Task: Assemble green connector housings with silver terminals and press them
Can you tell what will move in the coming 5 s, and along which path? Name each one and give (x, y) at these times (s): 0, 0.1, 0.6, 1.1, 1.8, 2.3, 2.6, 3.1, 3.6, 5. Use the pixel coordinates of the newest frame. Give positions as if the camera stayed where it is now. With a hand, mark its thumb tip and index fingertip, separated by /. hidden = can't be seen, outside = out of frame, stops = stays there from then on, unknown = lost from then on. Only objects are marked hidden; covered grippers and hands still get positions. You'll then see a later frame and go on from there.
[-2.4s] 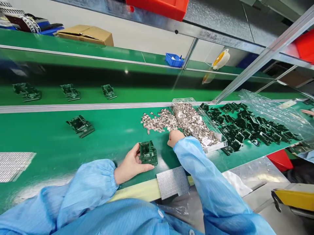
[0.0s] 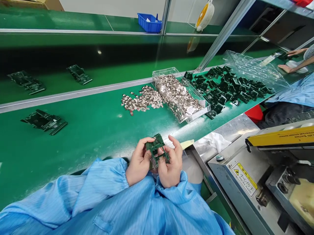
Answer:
green connector housing: (157, 149) (157, 149) (159, 150) (148, 136) (142, 130) (143, 130) (142, 131) (151, 141) (152, 145) (171, 148)
left hand: (154, 148)/(153, 141) (154, 148)/(154, 141) (156, 149)/(156, 142) (146, 137)/(144, 132) (142, 130)/(140, 126) (151, 140)/(142, 130) (150, 140)/(140, 130) (152, 147)/(150, 134) (152, 146)/(151, 137) (174, 155)/(167, 143)
right hand: (162, 151)/(160, 150) (162, 150)/(160, 150) (163, 150)/(160, 151) (168, 146)/(166, 148) (166, 132)/(164, 131) (153, 143)/(153, 140) (152, 143)/(152, 146) (158, 146)/(156, 146) (158, 145)/(156, 146) (169, 160)/(165, 165)

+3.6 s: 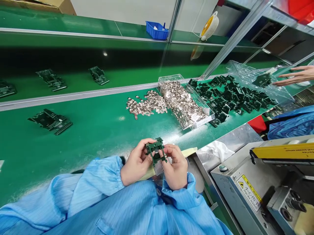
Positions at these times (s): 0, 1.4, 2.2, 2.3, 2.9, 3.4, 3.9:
green connector housing: (156, 151) (175, 155) (172, 151) (174, 151) (178, 156) (180, 159) hidden
left hand: (156, 153)/(155, 143) (178, 162)/(171, 149) (176, 156)/(173, 143) (176, 157)/(172, 145) (173, 158)/(175, 147) (177, 161)/(179, 151) outside
right hand: (163, 152)/(160, 153) (171, 167)/(168, 172) (168, 174)/(169, 178) (175, 173)/(174, 175) (180, 158)/(179, 158) (184, 165)/(190, 155) unknown

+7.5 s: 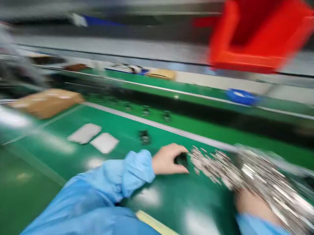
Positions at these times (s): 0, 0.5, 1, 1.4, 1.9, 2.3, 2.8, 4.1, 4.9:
green connector housing: (181, 159) (188, 179) (198, 207) outside outside outside outside outside outside

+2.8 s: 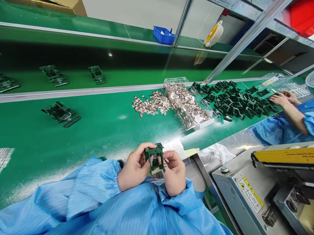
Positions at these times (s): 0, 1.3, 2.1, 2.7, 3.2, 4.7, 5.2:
green connector housing: (155, 158) (179, 152) (179, 150) (183, 158) outside outside hidden
left hand: (155, 157)/(156, 149) (175, 154)/(181, 147) (181, 153)/(179, 143) (181, 160)/(184, 151) (249, 224)/(263, 209) (250, 192)/(234, 169) (220, 121)/(220, 112)
right hand: (157, 159)/(162, 159) (177, 167)/(171, 169) (191, 173)/(188, 169) (186, 158)/(186, 163) outside unknown

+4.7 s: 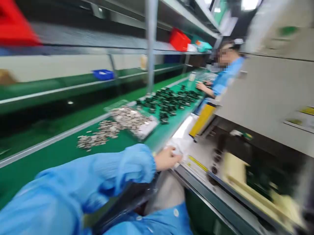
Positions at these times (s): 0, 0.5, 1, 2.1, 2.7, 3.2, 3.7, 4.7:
green connector housing: (28, 131) (28, 131) (38, 124) (88, 175) (100, 180) (100, 185) (109, 176) (128, 157)
left hand: (187, 164)/(180, 151) (134, 124)/(136, 117) (49, 120)/(45, 116) (89, 183)/(85, 169) (92, 187)/(92, 174) (94, 187)/(96, 176) (106, 180)/(105, 170) (128, 163)/(125, 153)

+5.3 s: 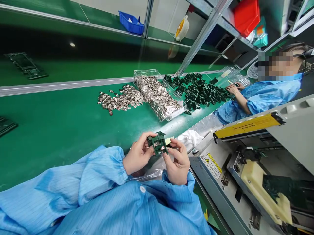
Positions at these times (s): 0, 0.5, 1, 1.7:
green connector housing: (158, 143) (161, 147) (162, 151) outside
left hand: (154, 147)/(156, 137) (156, 150)/(159, 141) (157, 153)/(159, 145) (285, 222)/(294, 190)
right hand: (164, 151)/(163, 149) (161, 148)/(160, 151) (162, 151)/(168, 149) outside

